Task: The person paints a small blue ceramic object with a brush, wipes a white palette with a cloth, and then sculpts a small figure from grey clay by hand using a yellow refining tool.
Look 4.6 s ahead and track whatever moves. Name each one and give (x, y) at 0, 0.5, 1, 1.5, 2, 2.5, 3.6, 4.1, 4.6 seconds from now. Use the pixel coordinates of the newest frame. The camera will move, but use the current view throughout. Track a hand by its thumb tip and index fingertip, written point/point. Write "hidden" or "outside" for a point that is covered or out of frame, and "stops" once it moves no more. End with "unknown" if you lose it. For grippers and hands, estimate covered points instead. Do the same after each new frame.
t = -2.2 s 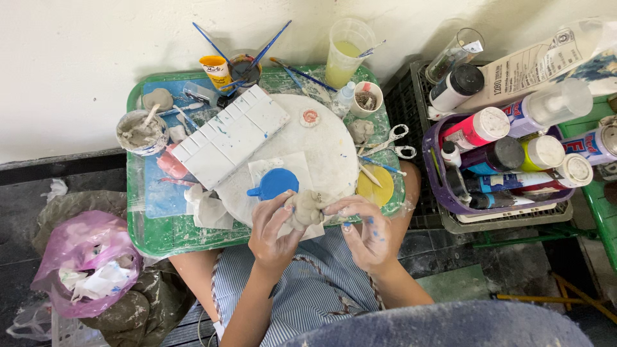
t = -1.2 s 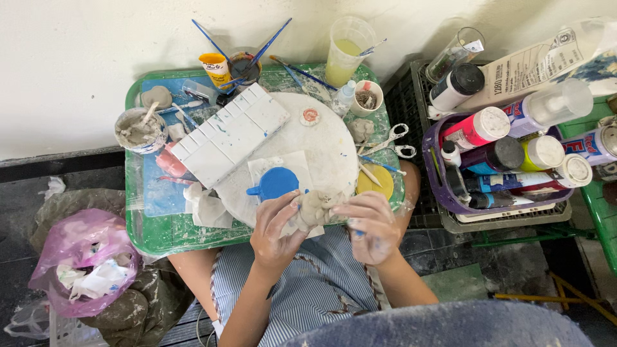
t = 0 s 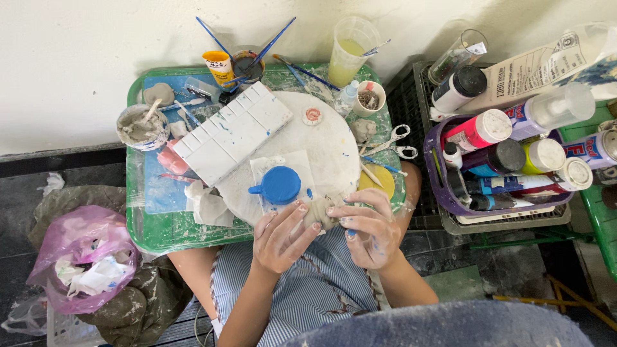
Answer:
grey clay figure: (320, 210) (322, 209) (323, 208) (296, 200) (310, 200) (362, 201) (355, 208) (362, 205) (364, 205)
left hand: (309, 221)/(313, 224) (310, 221)/(315, 223) (307, 220)/(313, 219) (305, 221)/(280, 189) (311, 219)/(287, 198) (342, 230)/(328, 202) (332, 233)/(330, 229) (331, 231)/(329, 226) (347, 237)/(341, 233)
right hand: (346, 228)/(347, 218) (350, 229)/(351, 220) (358, 212)/(381, 207) (354, 205)/(357, 189) (313, 229)/(333, 179) (365, 220)/(370, 177) (372, 224)/(355, 186) (377, 220)/(361, 183) (379, 219)/(363, 184)

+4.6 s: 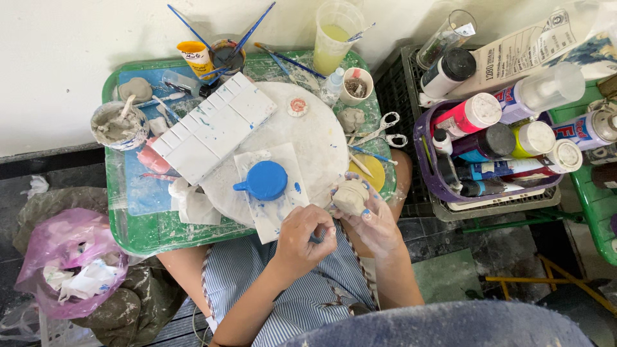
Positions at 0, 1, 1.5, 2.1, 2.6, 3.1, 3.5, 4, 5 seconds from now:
grey clay figure: (351, 198) (346, 202) (344, 201) (343, 200) (341, 199) (339, 199) (339, 197) (345, 196) (363, 212)
left hand: (333, 233)/(328, 228) (338, 215)/(336, 204) (343, 224)/(345, 209) (348, 233)/(343, 211) (347, 236)/(346, 214) (347, 240)/(349, 215) (346, 232)/(346, 215) (336, 226)/(337, 218) (355, 227)/(351, 215)
right hand: (366, 213)/(350, 176) (358, 221)/(344, 177) (361, 219)/(341, 178) (362, 213)/(336, 180) (361, 214)/(332, 182) (363, 206)/(333, 188) (362, 205)/(333, 185) (368, 204)/(338, 184) (386, 226)/(349, 187)

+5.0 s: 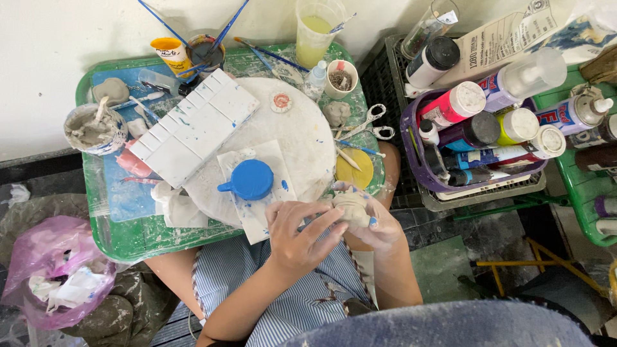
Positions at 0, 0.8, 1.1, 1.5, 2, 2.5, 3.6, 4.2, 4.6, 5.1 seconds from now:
grey clay figure: (351, 210) (350, 220) (347, 219) (340, 212) (337, 218) (340, 215) (333, 207) (320, 204) (318, 201) (318, 197)
left hand: (343, 226)/(338, 214) (341, 253)/(335, 251) (347, 238)/(330, 247) (333, 230)/(320, 249) (319, 244)/(306, 254) (333, 233)/(329, 225) (340, 229)/(311, 208) (325, 223)/(283, 214) (322, 222)/(286, 221) (324, 217)/(289, 220)
right hand: (375, 223)/(337, 185) (377, 232)/(329, 195) (372, 231)/(328, 193) (358, 230)/(332, 186) (362, 229)/(323, 193) (365, 230)/(325, 191) (350, 223)/(327, 183) (322, 234)/(354, 172) (314, 223)/(326, 220) (315, 219)/(327, 218)

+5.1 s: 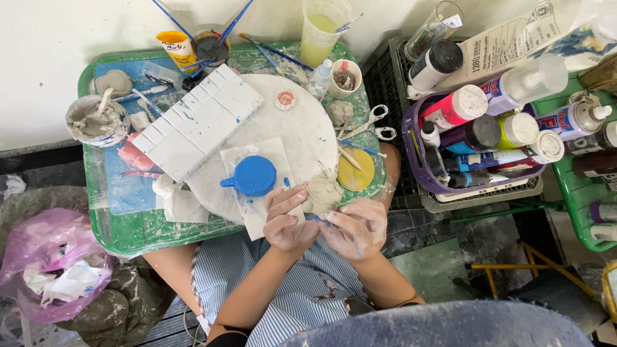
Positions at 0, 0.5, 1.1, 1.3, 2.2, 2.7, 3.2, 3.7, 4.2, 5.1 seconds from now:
grey clay figure: (322, 195) (322, 197) (327, 194) (335, 199) (278, 213) (251, 225) (258, 221) (267, 226) stops
blue-handled paintbrush: (341, 29) (341, 29) (341, 29) (341, 29) (341, 29) (349, 19) (395, 89) (320, 234) (331, 243) (320, 246)
left hand: (327, 214)/(293, 216) (336, 211)/(290, 215) (339, 219)/(309, 204) (340, 226)/(310, 187) (288, 235)/(269, 194) (257, 245)/(242, 208) (266, 238)/(249, 203) (278, 247)/(258, 210) (281, 248)/(258, 212) (283, 243)/(258, 213)
right hand: (319, 216)/(331, 215) (325, 227)/(345, 171) (334, 218)/(336, 173) (356, 204)/(327, 175) (340, 152)/(321, 137) outside (451, 111)/(449, 101) (410, 249)/(388, 243) (419, 254)/(400, 246) (413, 257)/(389, 251)

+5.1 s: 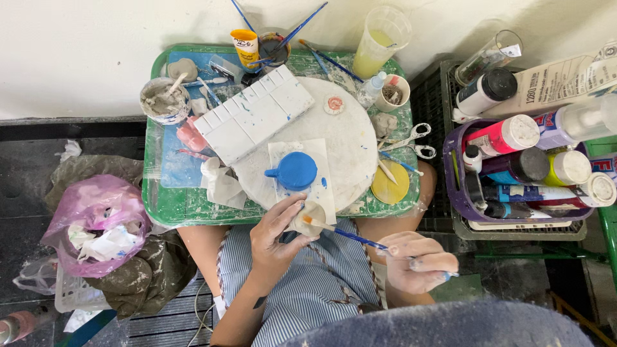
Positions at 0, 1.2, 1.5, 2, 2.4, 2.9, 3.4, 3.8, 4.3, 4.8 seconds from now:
grey clay figure: (308, 219) (307, 217) (306, 216) (302, 219) (300, 222) (296, 210) (297, 212) (305, 221) (310, 225) (316, 231)
blue-handled paintbrush: (361, 240) (355, 245) (364, 246) (362, 246) (376, 239) (357, 252) (370, 247) (391, 220) (385, 225) (386, 206)
left hand: (317, 237)/(300, 203) (316, 237)/(298, 202) (316, 236)/(298, 199) (311, 242)/(295, 201) (306, 248)/(292, 204) (308, 229)/(285, 196) (308, 229)/(286, 196) (315, 246)/(296, 204) (320, 248)/(303, 208) (322, 250)/(310, 215)
right hand: (447, 272)/(422, 262) (431, 282)/(422, 272) (445, 279)/(429, 270) (455, 275)/(430, 267) (466, 258)/(439, 252) (398, 288)/(408, 281) (441, 269)/(423, 263) (462, 214)/(435, 216) (456, 210)/(432, 213) (458, 195)/(433, 199)

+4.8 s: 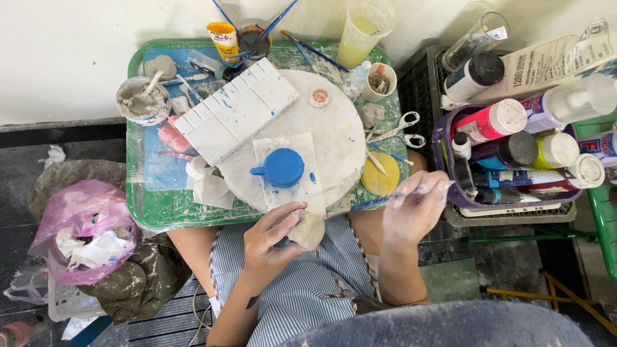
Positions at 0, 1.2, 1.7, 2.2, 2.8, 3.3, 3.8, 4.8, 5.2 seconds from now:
grey clay figure: (308, 229) (308, 231) (289, 222) (282, 220) (295, 219) (298, 217) (306, 220) stops
blue-handled paintbrush: (378, 200) (376, 198) (439, 55) (386, 26) stops
round yellow sponge: (380, 173) (380, 173) (380, 173) (380, 173) (388, 172) (424, 176) (337, 215) (331, 227) (332, 220)
left hand: (315, 247)/(300, 214) (314, 244)/(299, 218) (299, 241)/(265, 200) (293, 239)/(266, 209) (304, 237)/(279, 209) (307, 236)/(283, 206) (314, 239)/(291, 208) (314, 246)/(299, 210) (311, 245)/(294, 209)
right hand: (450, 185)/(426, 191) (437, 181)/(415, 185) (490, 75)/(481, 64) (428, 21)/outside (387, 176)/(402, 164) (430, 180)/(419, 163) (339, 224)/(357, 219) (342, 231)/(350, 241) (345, 219)/(351, 230)

